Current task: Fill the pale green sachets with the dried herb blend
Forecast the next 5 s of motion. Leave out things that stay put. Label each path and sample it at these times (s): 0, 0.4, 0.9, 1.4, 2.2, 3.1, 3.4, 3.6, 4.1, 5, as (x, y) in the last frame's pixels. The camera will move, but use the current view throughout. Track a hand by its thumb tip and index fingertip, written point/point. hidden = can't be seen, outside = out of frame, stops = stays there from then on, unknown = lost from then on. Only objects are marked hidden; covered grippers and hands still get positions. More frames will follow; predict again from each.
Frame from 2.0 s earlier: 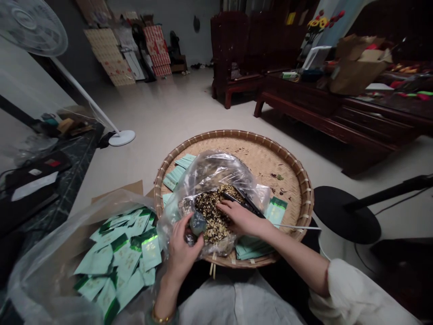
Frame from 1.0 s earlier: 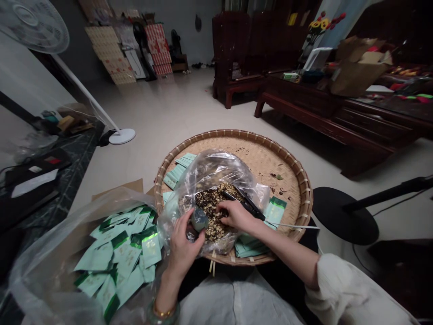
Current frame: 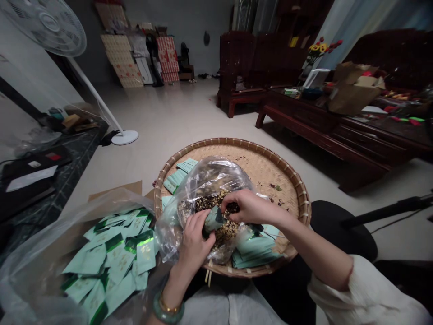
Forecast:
pale green sachet: (213, 221) (213, 220) (211, 222) (210, 223) (210, 224) (215, 221) (216, 218) (218, 223) (215, 225) (215, 230)
left hand: (208, 230)/(212, 211) (209, 230)/(210, 210) (210, 228)/(209, 209) (208, 230)/(208, 211) (209, 231)/(208, 211) (209, 233)/(206, 228) (208, 232)/(205, 225) (215, 234)/(211, 222) (215, 226)/(216, 226) (219, 241)/(213, 228)
right hand: (232, 218)/(221, 216) (227, 218)/(215, 206) (226, 220)/(209, 210) (222, 218)/(213, 216) (218, 219)/(212, 215) (227, 211)/(229, 219) (225, 216)/(228, 218) (222, 221)/(229, 231) (224, 222)/(228, 229) (232, 233)/(233, 234)

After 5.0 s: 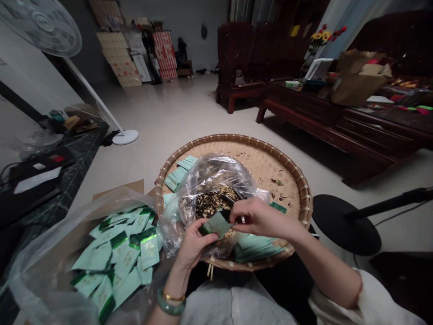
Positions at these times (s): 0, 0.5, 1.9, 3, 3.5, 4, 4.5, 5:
pale green sachet: (216, 226) (212, 230) (207, 224) (207, 221) (214, 225) (212, 216) (211, 215) (213, 222)
left hand: (219, 237)/(214, 224) (215, 236)/(209, 228) (204, 230)/(199, 224) (206, 231)/(199, 218) (208, 219)/(207, 220) (222, 233)/(215, 228) (220, 231)/(214, 229) (215, 222)/(213, 215)
right hand: (232, 228)/(233, 230) (238, 224)/(234, 231) (234, 209)/(229, 212) (223, 226)/(218, 214) (220, 217)/(222, 214) (220, 207)/(220, 196) (223, 206)/(225, 193) (216, 217)/(216, 206)

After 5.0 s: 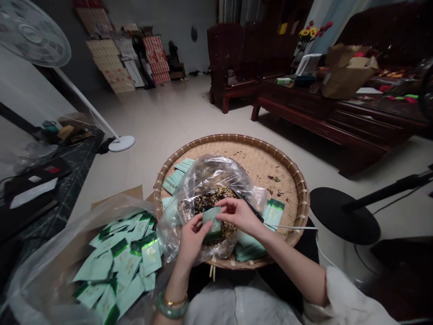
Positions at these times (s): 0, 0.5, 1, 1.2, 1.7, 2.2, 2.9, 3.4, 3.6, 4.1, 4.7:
pale green sachet: (212, 223) (210, 225) (214, 230) (209, 226) (208, 227) (213, 234) (209, 229) (211, 233) (210, 233) (207, 232) (212, 254)
black handheld heat sealer: (251, 209) (251, 209) (251, 209) (236, 200) (239, 197) (222, 211) (230, 206) (223, 210) (223, 210) (239, 197) (245, 212)
left hand: (214, 223)/(212, 217) (210, 216)/(209, 217) (223, 222)/(220, 219) (218, 219)/(217, 219) (216, 218)/(215, 216) (225, 226)/(221, 225) (208, 218)/(215, 226) (208, 219)/(215, 229) (208, 219)/(215, 230) (205, 221)/(211, 232) (215, 235)/(215, 252)
right hand: (214, 218)/(214, 207) (214, 209)/(217, 209) (214, 211)/(216, 212) (228, 203)/(225, 196) (241, 205)/(238, 191) (227, 218)/(222, 212) (227, 209)/(226, 214) (225, 214)/(222, 215) (225, 215)/(222, 212) (241, 203)/(239, 196) (208, 219)/(221, 227)

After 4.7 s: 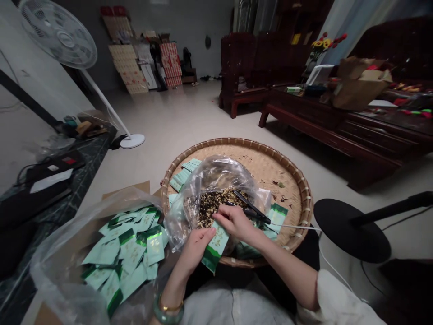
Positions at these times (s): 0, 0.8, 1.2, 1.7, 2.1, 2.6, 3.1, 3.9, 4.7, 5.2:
pale green sachet: hidden hidden hidden hidden hidden hidden hidden hidden (242, 250) (211, 233)
black handheld heat sealer: (250, 209) (250, 209) (250, 209) (250, 209) (250, 209) (250, 209) (227, 217) (233, 209) (238, 216) (238, 216)
left hand: (219, 229)/(217, 246) (194, 241)/(194, 226) (227, 250)/(231, 239) (223, 267)/(236, 245) (224, 267)/(231, 263) (207, 274)/(218, 268) (206, 282)/(212, 267) (248, 259)/(243, 257) (241, 262)/(239, 257) (213, 230)/(220, 228)
right hand: (213, 214)/(224, 223) (243, 219)/(240, 223) (242, 231)/(238, 233) (240, 240)/(237, 241) (236, 252)/(230, 252) (222, 261)/(218, 263) (225, 228)/(223, 220) (242, 219)/(232, 203) (258, 247)/(255, 257) (225, 233)/(221, 229)

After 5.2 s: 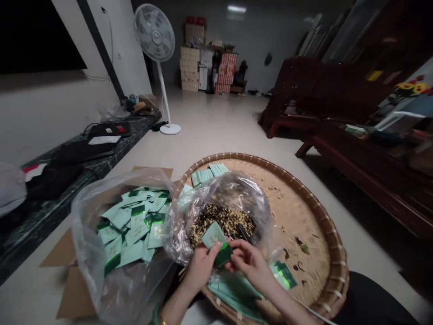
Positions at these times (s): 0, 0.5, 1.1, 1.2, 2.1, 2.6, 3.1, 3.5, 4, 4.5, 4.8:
pale green sachet: (217, 244) (210, 239) (212, 241) (213, 241) (211, 233) (217, 236) (213, 236) (218, 243) (210, 233) stops
left hand: (222, 242)/(227, 242) (212, 241)/(211, 249) (213, 243)/(212, 250) (215, 243)/(214, 250) (211, 231)/(213, 239) (212, 238)/(215, 242) (208, 243)/(207, 225) (214, 248)/(221, 230) (209, 238)/(209, 223) (208, 238)/(206, 222) (208, 237)/(208, 220)
right hand: (233, 251)/(228, 244) (218, 229)/(208, 217) (218, 227)/(212, 220) (218, 228)/(212, 221) (223, 226)/(221, 228) (221, 237)/(230, 247) (219, 237)/(223, 250) (218, 243)/(225, 259) (239, 220)/(230, 205) (226, 219)/(223, 213) (229, 222)/(225, 217)

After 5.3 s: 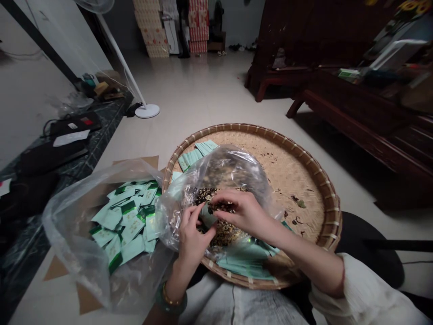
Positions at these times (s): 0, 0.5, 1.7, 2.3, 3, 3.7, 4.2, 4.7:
pale green sachet: (207, 216) (211, 215) (214, 215) (219, 234) (213, 221) (211, 224) (214, 230) (218, 233)
black handheld heat sealer: hidden hidden hidden hidden (241, 212) (241, 222) (249, 216) (239, 216)
left hand: (210, 221)/(206, 203) (209, 224)/(207, 207) (212, 221)/(206, 204) (214, 215)/(212, 218) (221, 223)/(219, 216) (219, 224)/(216, 218) (224, 232)/(221, 226) (225, 235)/(224, 229)
right hand: (216, 212)/(208, 205) (229, 206)/(219, 204) (234, 215)/(231, 213) (221, 218)/(226, 222) (248, 224)/(242, 200) (248, 235)/(242, 209) (249, 228)/(241, 209) (238, 223)/(229, 218)

